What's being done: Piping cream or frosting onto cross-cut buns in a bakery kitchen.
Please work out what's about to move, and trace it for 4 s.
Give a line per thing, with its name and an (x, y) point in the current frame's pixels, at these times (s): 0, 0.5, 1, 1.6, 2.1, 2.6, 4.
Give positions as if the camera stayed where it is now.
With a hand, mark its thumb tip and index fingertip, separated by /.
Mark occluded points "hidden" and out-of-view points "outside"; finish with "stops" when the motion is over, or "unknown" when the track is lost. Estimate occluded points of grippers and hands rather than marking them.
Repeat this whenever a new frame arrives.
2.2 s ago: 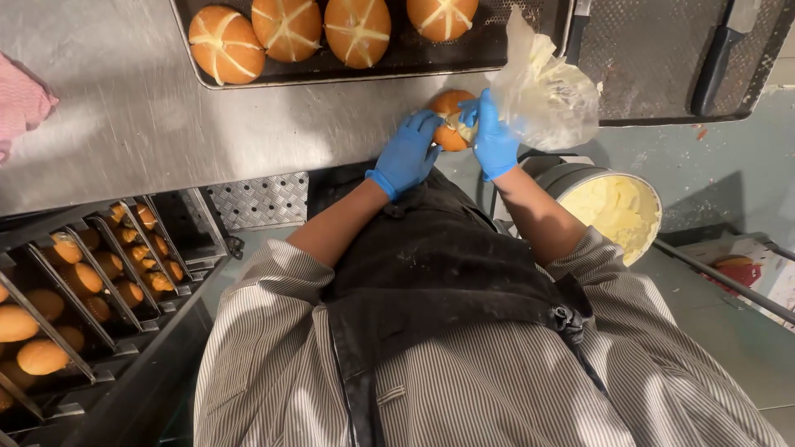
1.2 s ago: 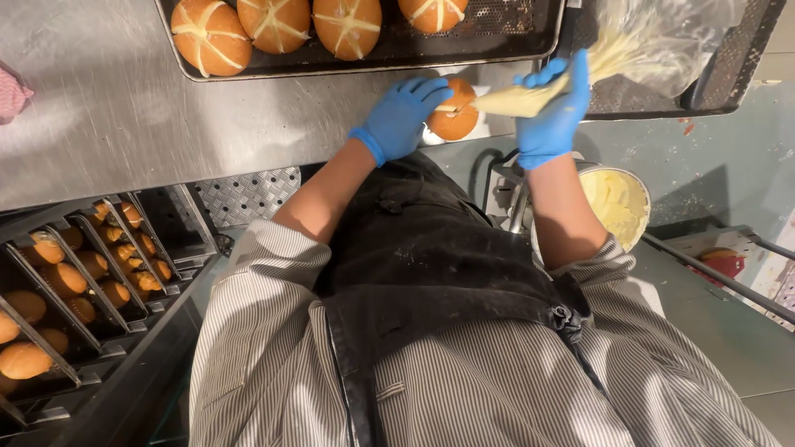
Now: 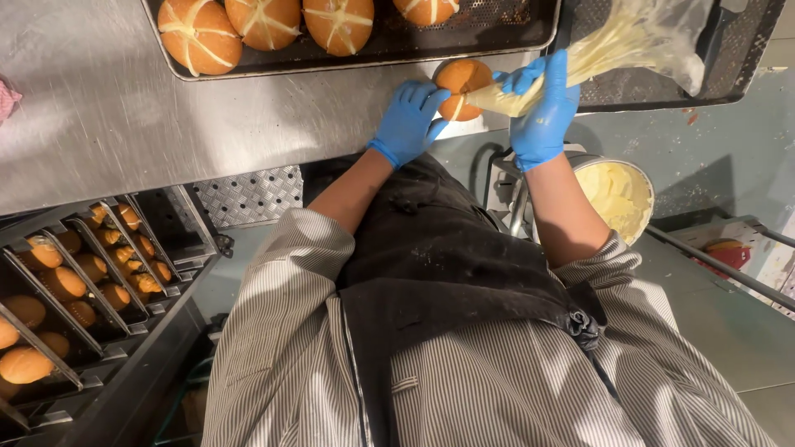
round cross-cut bun: (463, 89) (462, 99) (462, 102) (462, 101) (458, 113) (454, 115) (445, 121)
clear plastic piping bag: (594, 56) (574, 62) (564, 65) (568, 64) (650, 83) (584, 80) (637, 80)
left hand: (444, 123)/(444, 94) (439, 125)/(443, 97) (436, 121)/(445, 99) (426, 113)/(441, 85) (415, 127)/(440, 112) (417, 141)/(433, 113) (411, 134)/(428, 118)
right hand: (564, 57)/(539, 73) (522, 66)/(506, 86) (511, 62)/(497, 81) (520, 60)/(505, 80) (637, 75)/(616, 81) (546, 87)/(518, 109) (622, 70)/(608, 76)

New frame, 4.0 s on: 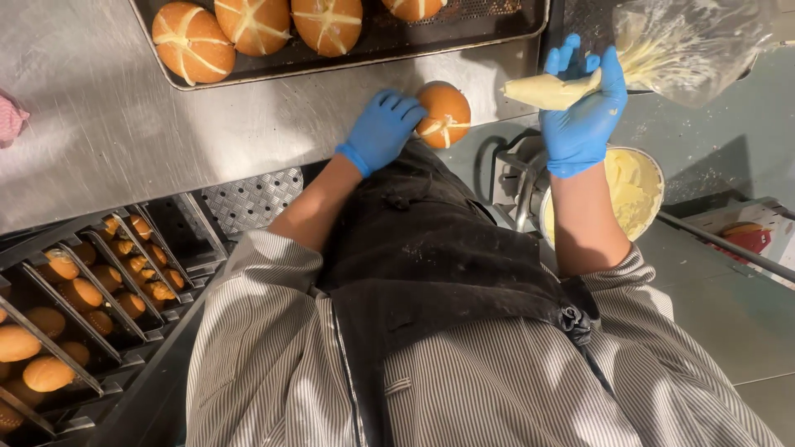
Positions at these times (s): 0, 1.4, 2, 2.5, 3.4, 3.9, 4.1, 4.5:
clear plastic piping bag: (634, 62) (539, 72) (543, 67) (620, 60) (535, 89) (554, 73) (575, 59) (659, 70)
left hand: (409, 131)/(424, 114) (427, 130)/(423, 118) (423, 133)/(416, 115) (416, 125)/(431, 102) (423, 140)/(428, 129) (413, 130)/(416, 112) (410, 116)/(435, 88) (424, 134)/(432, 116)
right hand: (618, 52)/(603, 60) (484, 78)/(471, 102) (483, 75)/(476, 90) (601, 41)/(577, 63) (481, 88)/(468, 107) (492, 76)/(479, 95) (540, 56)/(517, 87) (646, 60)/(617, 84)

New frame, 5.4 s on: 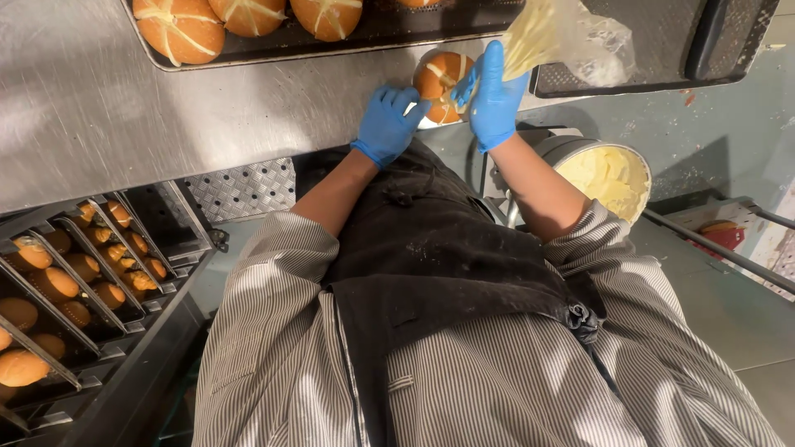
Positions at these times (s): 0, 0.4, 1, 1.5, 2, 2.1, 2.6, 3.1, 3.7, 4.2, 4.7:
round cross-cut bun: (445, 88) (440, 86) (443, 81) (471, 72) outside outside outside outside stops
clear plastic piping bag: (547, 42) (530, 39) (648, 45) (711, 120) (683, 167) (677, 180) (626, 264) (531, 254) (610, 303) (656, 304) (729, 282)
left hand: (414, 115)/(428, 102) (415, 115)/(424, 101) (429, 115)/(416, 85) (462, 93)/(455, 79) outside outside outside (617, 189)/(600, 226) (636, 286)/(628, 291) (686, 247)/(681, 271) (761, 252)/(748, 277)
right hand: (496, 46)/(480, 64) (476, 47)/(464, 63) (629, 36)/(590, 68) (695, 109)/(651, 134) (674, 157)/(634, 175) (667, 170)/(628, 186) (623, 255)/(584, 263) (546, 235)/(541, 226) (623, 326)/(618, 308) (668, 346)/(675, 322) (738, 333)/(740, 301)

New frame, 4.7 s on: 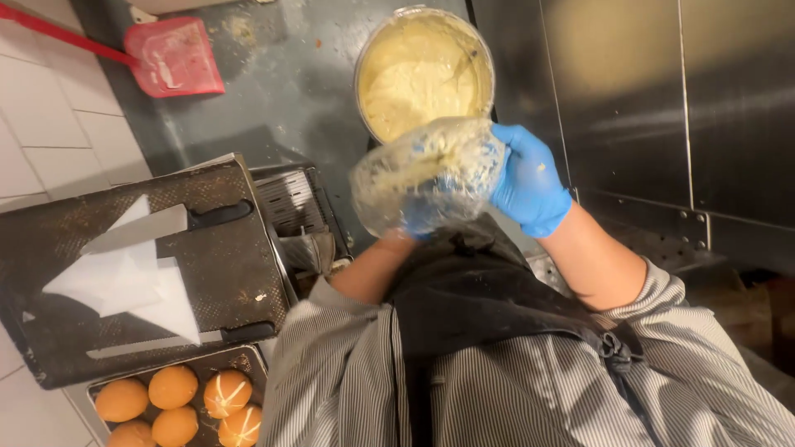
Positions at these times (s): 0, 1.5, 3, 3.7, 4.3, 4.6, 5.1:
clear plastic piping bag: (429, 174) (435, 179) (477, 222) (427, 171) (420, 152) (418, 158) (411, 160)
metal spoon: (468, 61) (468, 61) (468, 61) (462, 86) (443, 97) (441, 115) (456, 142)
left hand: (385, 159)/(424, 139) (454, 160)/(471, 144) (441, 220)/(474, 190) (429, 168)/(422, 153) (435, 143)/(432, 133) (427, 140)/(425, 138) (427, 145)/(416, 133)
right hand: (501, 130)/(459, 129) (508, 163)/(494, 176) (553, 180)/(558, 201) (467, 88)/(468, 81) (452, 75)/(452, 75) (459, 107)/(461, 108) (466, 129)/(472, 126)

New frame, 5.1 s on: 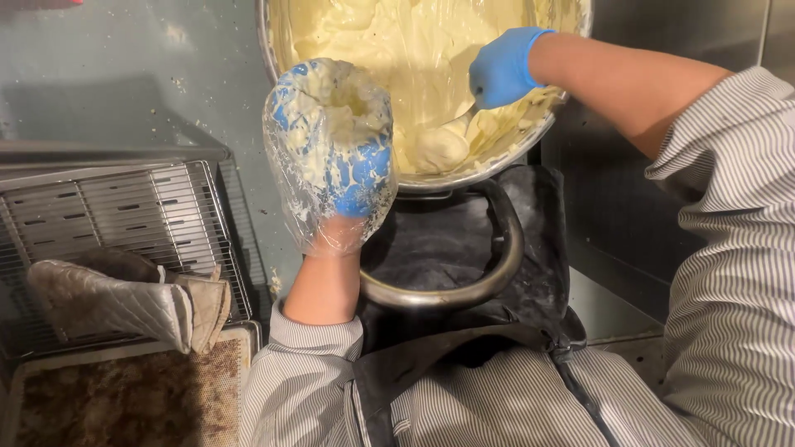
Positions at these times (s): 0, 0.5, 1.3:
clear plastic piping bag: (332, 143) (354, 99) (347, 59)
metal spoon: (457, 127) outside (401, 32)
left hand: (380, 107)/(354, 69) (405, 72)/(396, 32) (382, 69)/(371, 40)
right hand: (482, 99)/(496, 98) outside (482, 98)/(452, 39)

